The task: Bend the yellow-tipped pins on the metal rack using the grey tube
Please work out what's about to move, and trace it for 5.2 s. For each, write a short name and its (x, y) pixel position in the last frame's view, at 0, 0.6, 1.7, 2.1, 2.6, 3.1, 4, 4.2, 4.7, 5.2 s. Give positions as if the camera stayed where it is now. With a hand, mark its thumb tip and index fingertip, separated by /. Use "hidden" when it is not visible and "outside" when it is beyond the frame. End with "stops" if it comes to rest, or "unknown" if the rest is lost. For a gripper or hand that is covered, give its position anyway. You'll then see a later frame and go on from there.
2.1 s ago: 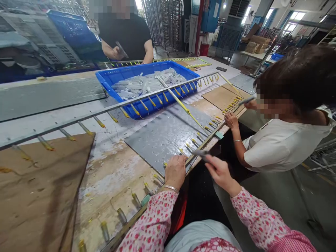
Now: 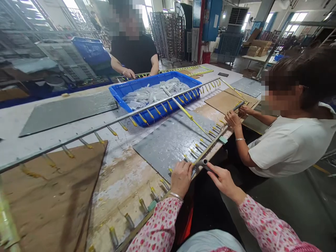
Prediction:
grey T-shaped metal tube tool: (202, 164) (220, 161) (213, 161) (199, 165) (202, 162) (209, 153) (197, 159) (198, 159) (198, 159) (203, 156)
left hand: (192, 166)/(193, 165) (192, 166)/(193, 166) (193, 166)/(193, 166) (193, 166)/(193, 166) (193, 167)/(193, 166) (191, 166)/(192, 162) (177, 165)/(183, 168) (176, 164)/(182, 168) (183, 164)/(185, 162) (186, 164)/(186, 162)
right hand: (213, 172)/(208, 165) (217, 172)/(214, 164) (214, 171)/(208, 163) (211, 172)/(205, 163) (211, 172)/(206, 162) (215, 164)/(211, 155) (202, 165)/(200, 158) stops

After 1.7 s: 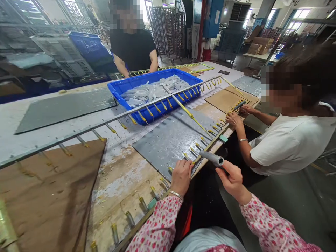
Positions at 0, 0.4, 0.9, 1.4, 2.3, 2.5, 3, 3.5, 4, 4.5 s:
grey T-shaped metal tube tool: (213, 159) (199, 163) (201, 161) (209, 151) (197, 157) (197, 157) (198, 156) (202, 154) (208, 151) (208, 151)
left hand: (192, 164)/(192, 164) (192, 164)/(193, 163) (193, 164)/(193, 164) (190, 163)/(192, 160) (177, 163)/(182, 166) (176, 162)/(182, 166) (183, 162)/(184, 160) (185, 162)/(185, 160) (188, 162)/(188, 160) (189, 162)/(190, 161)
right hand: (214, 170)/(208, 161) (210, 171)/(205, 162) (210, 170)/(206, 160) (215, 162)/(212, 153) (202, 163)/(200, 155) stops

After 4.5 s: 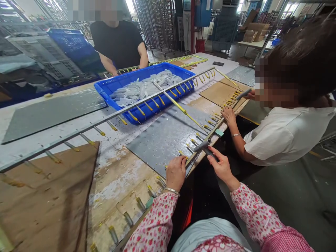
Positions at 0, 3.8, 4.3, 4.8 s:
grey T-shaped metal tube tool: (203, 146) (170, 137) (169, 138) (169, 140)
right hand: (209, 156)/(207, 148) (173, 143)/(172, 138) (173, 143)/(173, 139) (176, 144)/(172, 139)

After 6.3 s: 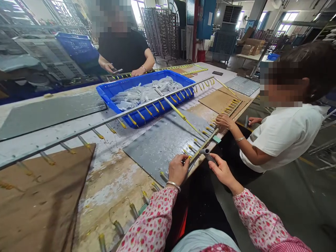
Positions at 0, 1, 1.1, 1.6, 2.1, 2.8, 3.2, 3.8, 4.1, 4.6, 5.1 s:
grey T-shaped metal tube tool: (206, 154) (205, 148) (210, 150) (200, 155) (207, 148) (200, 152) (199, 155) (200, 154) (199, 154) (199, 154) (205, 153)

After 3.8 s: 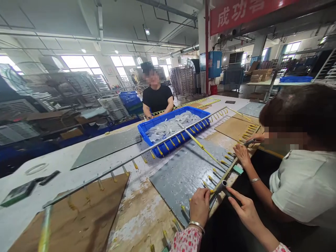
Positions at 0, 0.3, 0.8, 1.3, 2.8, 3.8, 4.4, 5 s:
right hand: (229, 198)/(224, 188) (227, 197)/(223, 187) (227, 198)/(223, 189) (233, 196)/(230, 186) (231, 199)/(226, 189) (235, 202)/(229, 192) (231, 202)/(225, 191) (232, 202)/(226, 190)

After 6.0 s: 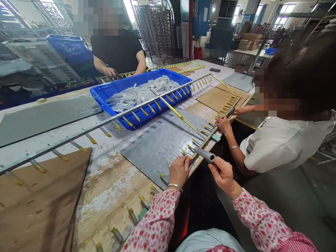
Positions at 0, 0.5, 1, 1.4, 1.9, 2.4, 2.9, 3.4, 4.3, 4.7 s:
grey T-shaped metal tube tool: (205, 155) (197, 159) (206, 152) (195, 158) (199, 151) (196, 158) (203, 152) (208, 147) stops
left hand: (188, 158)/(189, 159) (188, 158)/(189, 159) (188, 158)/(189, 160) (188, 159)/(189, 160) (189, 160)/(190, 160) (189, 160)/(190, 161) (189, 160)/(189, 160) (180, 158)/(176, 153) (190, 151)/(192, 150) (189, 153)/(192, 154)
right hand: (208, 165)/(203, 156) (205, 166)/(200, 157) (208, 164)/(203, 155) (206, 163)/(201, 154) (205, 162)/(201, 153) (207, 163)/(202, 154) (209, 163)/(205, 155) (213, 157)/(212, 148) (216, 157)/(215, 150) (215, 154)/(213, 147)

